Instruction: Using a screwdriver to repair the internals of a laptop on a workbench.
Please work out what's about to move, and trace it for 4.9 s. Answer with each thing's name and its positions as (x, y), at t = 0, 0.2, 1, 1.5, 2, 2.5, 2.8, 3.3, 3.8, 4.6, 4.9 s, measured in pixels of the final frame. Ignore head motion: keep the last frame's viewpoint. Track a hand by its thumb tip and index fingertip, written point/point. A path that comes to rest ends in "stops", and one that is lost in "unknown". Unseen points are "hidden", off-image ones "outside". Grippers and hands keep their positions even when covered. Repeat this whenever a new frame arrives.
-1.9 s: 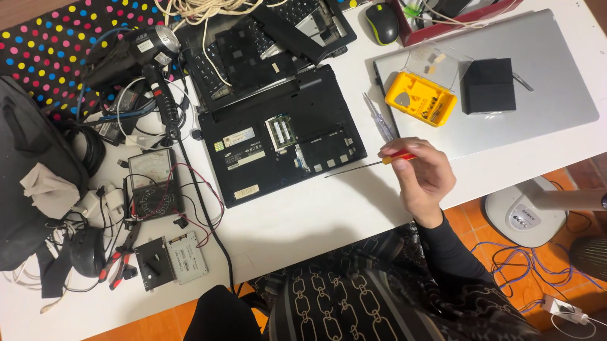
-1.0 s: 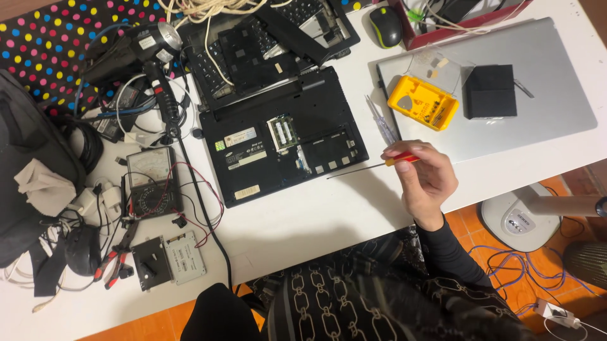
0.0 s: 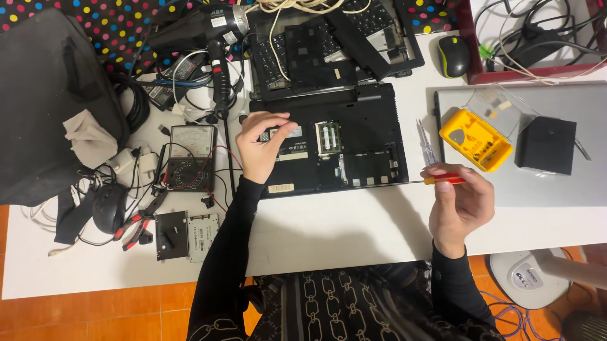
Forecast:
red and yellow screwdriver: (424, 181) (425, 180) (402, 174) (372, 177) (347, 185) (354, 185) (357, 189) (357, 188) (375, 180) (382, 167) (382, 169)
left hand: (293, 126)/(287, 122) (289, 121)/(285, 117) (277, 111)/(271, 110) (279, 109)/(273, 108) (282, 113)/(279, 113) (275, 111)/(280, 114) (277, 112)/(279, 113) (285, 118)/(280, 116) (277, 114)/(270, 112) stops
right hand: (442, 183)/(459, 173) (444, 181)/(461, 172) (415, 174)/(429, 161) (375, 178)/(380, 159) (346, 183)/(343, 172) (355, 180)/(359, 174) (355, 197)/(358, 181) (355, 195)/(349, 176) (373, 186)/(382, 170) (384, 167)/(395, 148) (381, 168)/(393, 149)

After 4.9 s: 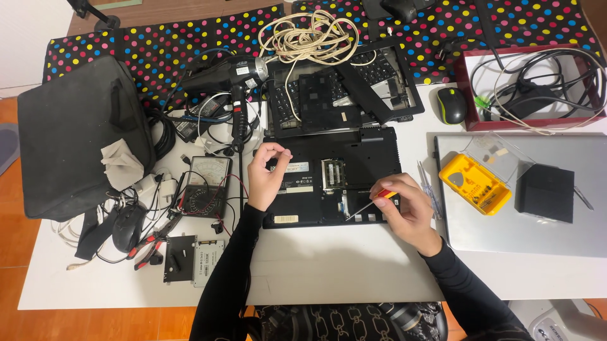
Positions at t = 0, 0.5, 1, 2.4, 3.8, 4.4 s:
right hand: (375, 200)/(384, 183) (370, 201)/(376, 187) (370, 204)/(377, 189) (379, 202)/(391, 183) (368, 214)/(386, 194) (370, 210)/(382, 191)

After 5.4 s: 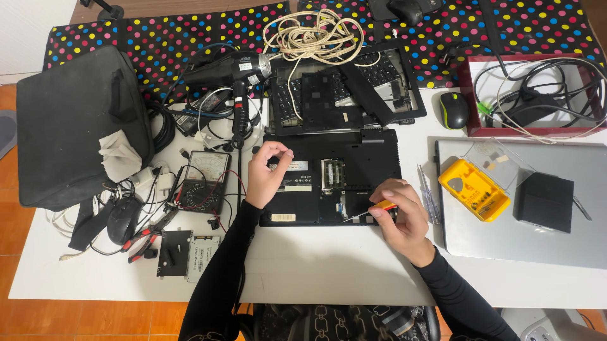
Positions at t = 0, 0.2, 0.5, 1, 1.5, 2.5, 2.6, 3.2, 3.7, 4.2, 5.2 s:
red and yellow screwdriver: (373, 209) (373, 209) (370, 211) (370, 211) (368, 211) (356, 213) (354, 216) (364, 211) (352, 220) (358, 220) (357, 221)
right hand: (369, 208)/(384, 191) (372, 212)/(390, 195) (369, 214)/(380, 195) (368, 214)/(380, 195) (368, 214)/(374, 200) (354, 219)/(360, 201) (349, 220)/(357, 205) (359, 223)/(366, 212) (349, 232)/(355, 220) (361, 226)/(362, 205) (357, 229)/(362, 212)

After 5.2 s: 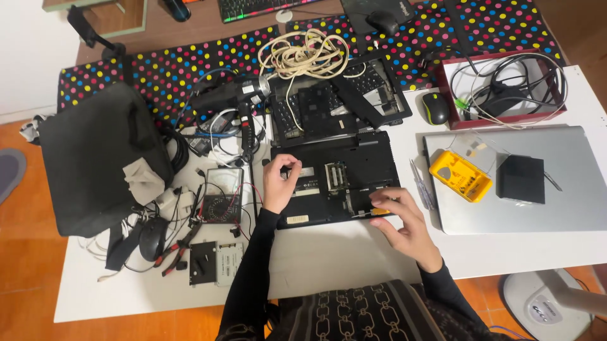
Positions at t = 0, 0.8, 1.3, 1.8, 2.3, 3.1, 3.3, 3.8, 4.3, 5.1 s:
red and yellow screwdriver: (371, 212) (374, 214) (373, 213) (374, 216) (374, 223) (376, 219) (377, 218) (391, 214) (558, 205) (567, 206)
left hand: (299, 162)/(294, 161) (302, 163)/(296, 163) (301, 172)/(296, 172) (301, 173)/(295, 174) (302, 175)/(297, 175) (303, 176)/(297, 176) (303, 176)/(297, 176) (303, 176)/(297, 176) (310, 175)/(305, 174) (309, 173)/(304, 172)
right hand: (371, 219)/(375, 204) (373, 219)/(377, 204) (378, 217)/(378, 204) (376, 224)/(379, 206) (372, 232)/(376, 217) (376, 225)/(380, 208) (383, 220)/(384, 204) (400, 215)/(405, 199) (597, 209)/outside (598, 208)/outside

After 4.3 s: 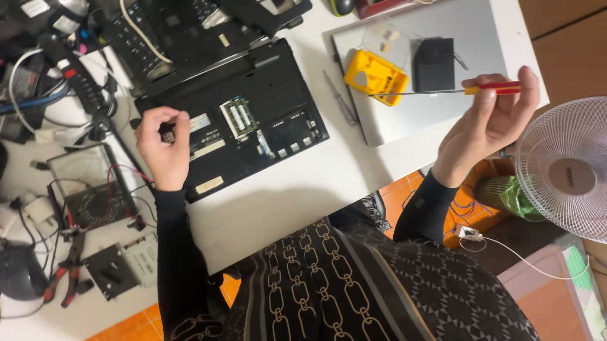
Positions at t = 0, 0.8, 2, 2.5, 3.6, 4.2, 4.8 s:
red and yellow screwdriver: (455, 91) (460, 87) (294, 106) (280, 102) (246, 119) (221, 134) (212, 153)
left hand: (185, 115)/(177, 116) (182, 112)/(174, 113) (176, 117)/(167, 119) (176, 117)/(167, 120) (174, 112)/(165, 113) (172, 113)/(163, 117) (166, 107)/(157, 107)
right hand: (488, 89)/(523, 74) (486, 84)/(515, 69) (305, 101)/(313, 72) (286, 97)/(291, 67) (246, 118)/(243, 94) (211, 143)/(209, 131) (220, 151)/(193, 156)

